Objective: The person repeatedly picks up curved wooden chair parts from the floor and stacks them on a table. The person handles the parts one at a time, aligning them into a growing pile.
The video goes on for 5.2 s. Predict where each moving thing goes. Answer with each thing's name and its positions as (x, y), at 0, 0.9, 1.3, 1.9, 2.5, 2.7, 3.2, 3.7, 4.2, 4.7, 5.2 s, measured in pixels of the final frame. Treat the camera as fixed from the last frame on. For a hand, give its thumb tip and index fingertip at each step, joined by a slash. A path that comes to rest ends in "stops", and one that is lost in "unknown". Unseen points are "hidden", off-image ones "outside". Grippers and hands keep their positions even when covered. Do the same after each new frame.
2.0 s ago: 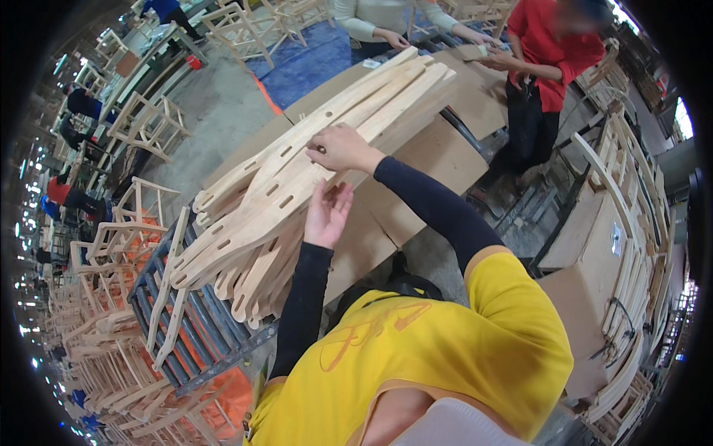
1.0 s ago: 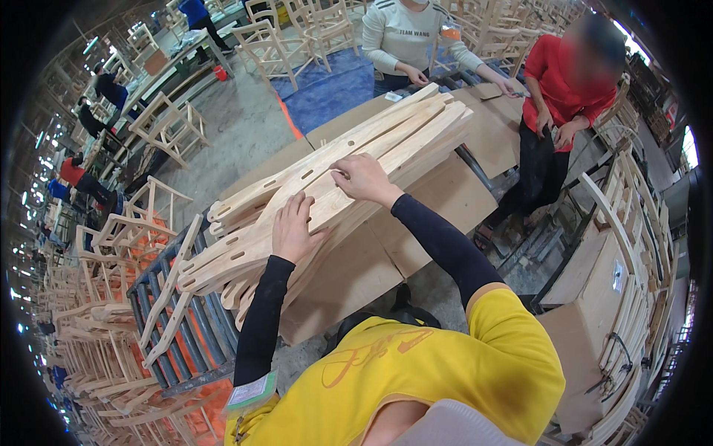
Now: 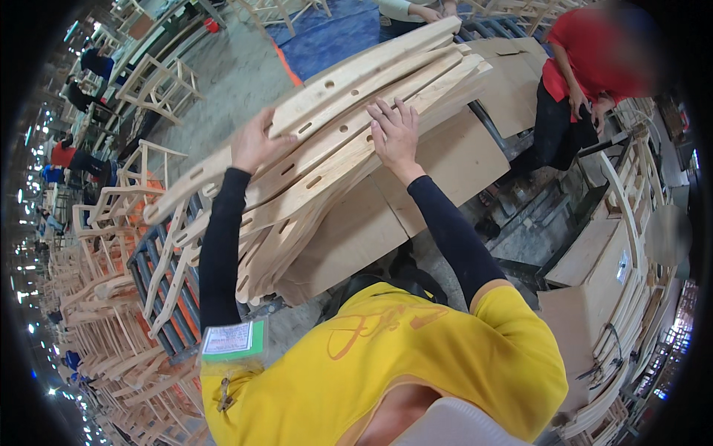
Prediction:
curved slotted wooden chair leg: (304, 101) (317, 91) (321, 94) (324, 93) (344, 82) (346, 81) (342, 81) (327, 85) (309, 89) (309, 89) hidden
curved slotted wooden chair leg: (316, 147) (316, 147) (316, 147) (316, 147) (316, 147) (316, 147) (316, 147) (316, 147) (321, 149) (318, 146) (315, 74)
left hand: (294, 137)/(271, 110) (321, 105)/(311, 93) (318, 112)/(314, 100) (317, 111)/(307, 108) (333, 99)/(321, 98) (331, 99)/(321, 96) (338, 94)/(327, 92) (330, 92)/(326, 85) (314, 150)/(305, 128) (312, 167)/(301, 150) (312, 87)/(298, 79)

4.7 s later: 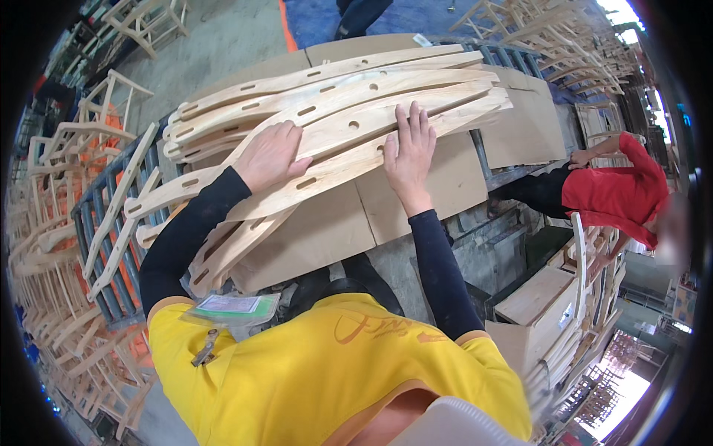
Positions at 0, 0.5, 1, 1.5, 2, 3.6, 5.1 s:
curved slotted wooden chair leg: (319, 137) (337, 49) (350, 67) (326, 76) (326, 76) hidden hidden
curved slotted wooden chair leg: (345, 166) (345, 166) (345, 166) (345, 166) (335, 162) (338, 70) (337, 70)
left hand: (306, 160)/(297, 136) (328, 63)/(315, 48) (343, 66)/(337, 61) (348, 184)/(351, 137) (328, 191)/(327, 157) (327, 69)/(312, 76) (333, 80)/(331, 77)
right hand: (392, 137)/(402, 107) (388, 138)/(400, 107) (388, 139)/(395, 113) stops

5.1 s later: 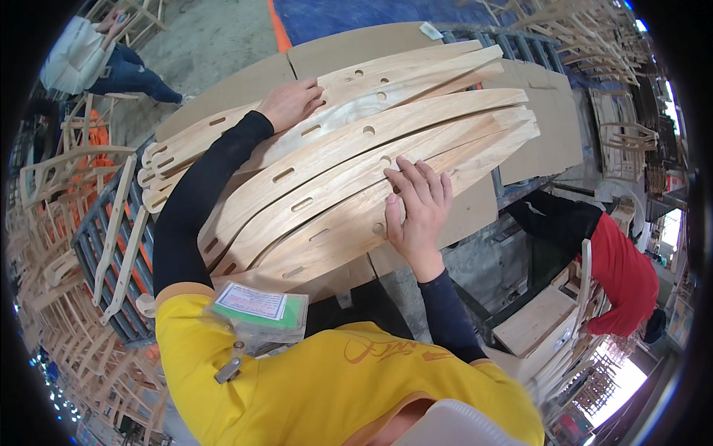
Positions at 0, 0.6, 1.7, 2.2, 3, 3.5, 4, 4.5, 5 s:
curved slotted wooden chair leg: (325, 86) (326, 86) (263, 110) (263, 110) (263, 110) hidden hidden hidden hidden
curved slotted wooden chair leg: (343, 240) (343, 240) (343, 240) (343, 240) (319, 216) (308, 64) (314, 65) (327, 71) (275, 96)
left hand: (321, 101)/(317, 96) (312, 103)/(314, 92) (232, 168)/(248, 139) (220, 167)/(232, 141) (294, 262)/(285, 215) (290, 87)/(288, 56) (302, 88)/(295, 69) (322, 88)/(309, 66) (157, 172)/(155, 151)
right hand: (395, 196)/(393, 172) (389, 197)/(392, 172) (394, 190)/(393, 170) (397, 189)/(395, 171) (436, 198)/(455, 176) (384, 182)/(399, 152) (378, 183)/(393, 150) (384, 180)/(399, 149) (390, 169)/(400, 143)

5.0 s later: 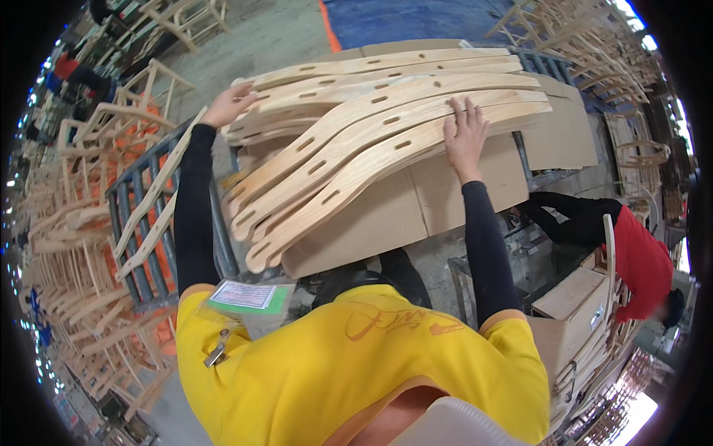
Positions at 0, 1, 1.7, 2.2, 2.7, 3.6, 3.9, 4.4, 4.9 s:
bundle of curved wooden chair legs: hidden hidden hidden (256, 407) (256, 407) (253, 394) stops
left hand: (252, 99)/(249, 88) (377, 335)/(379, 336) (292, 369)/(293, 367) (295, 358)/(299, 356) (247, 384)/(252, 381) (240, 368)/(249, 366) (235, 367)/(247, 365) (235, 369)/(249, 369) (236, 370)/(246, 372)
right hand: (446, 120)/(453, 99) (331, 280)/(313, 267) (258, 295)/(253, 288) (218, 304)/(221, 297) (187, 356)/(188, 352) (237, 367)/(233, 364) (237, 366)/(229, 365) (234, 362)/(231, 362) (230, 356)/(232, 355)

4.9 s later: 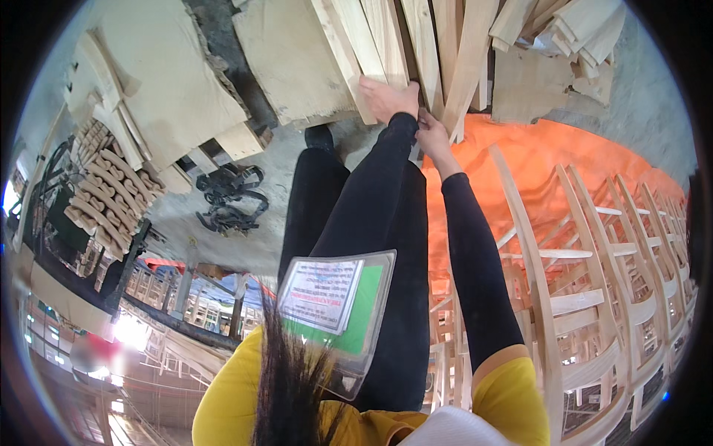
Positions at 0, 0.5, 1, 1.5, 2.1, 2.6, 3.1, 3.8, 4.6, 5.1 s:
bundle of curved wooden chair legs: (368, 22) outside (105, 192) (170, 315) (215, 426) (139, 414) (145, 416) (119, 384) (135, 395) (141, 391)
left hand: (412, 86)/(369, 82) (349, 137)/(294, 133) (285, 307)/(247, 287) (304, 361)/(262, 350) (311, 426)/(271, 432) (268, 440)/outside (260, 441)/(250, 445) (196, 408)/(188, 412) (194, 390)/(186, 391) (196, 389)/(191, 391)
right hand: (414, 125)/(417, 109) (337, 21)/(318, 38) (281, 198)/(253, 194) (277, 208)/(254, 203) (191, 428)/(198, 390) outside outside (107, 417)/(107, 420) (121, 409)/(120, 411) (128, 408)/(129, 411)

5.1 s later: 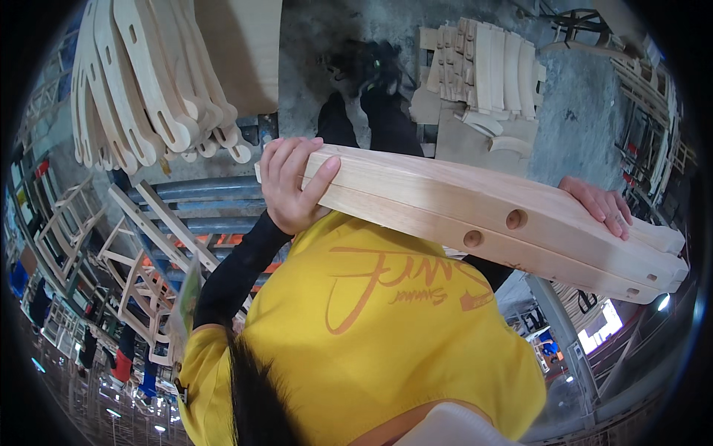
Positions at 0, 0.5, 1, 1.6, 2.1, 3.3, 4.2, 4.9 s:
bundle of curved wooden chair legs: (515, 232) (584, 164) (631, 79) hidden hidden hidden hidden hidden
left hand: (346, 184)/(340, 159) (403, 120)/(406, 85) (489, 34)/outside unknown
right hand: (620, 215)/(631, 220) (654, 162)/(662, 167) unknown

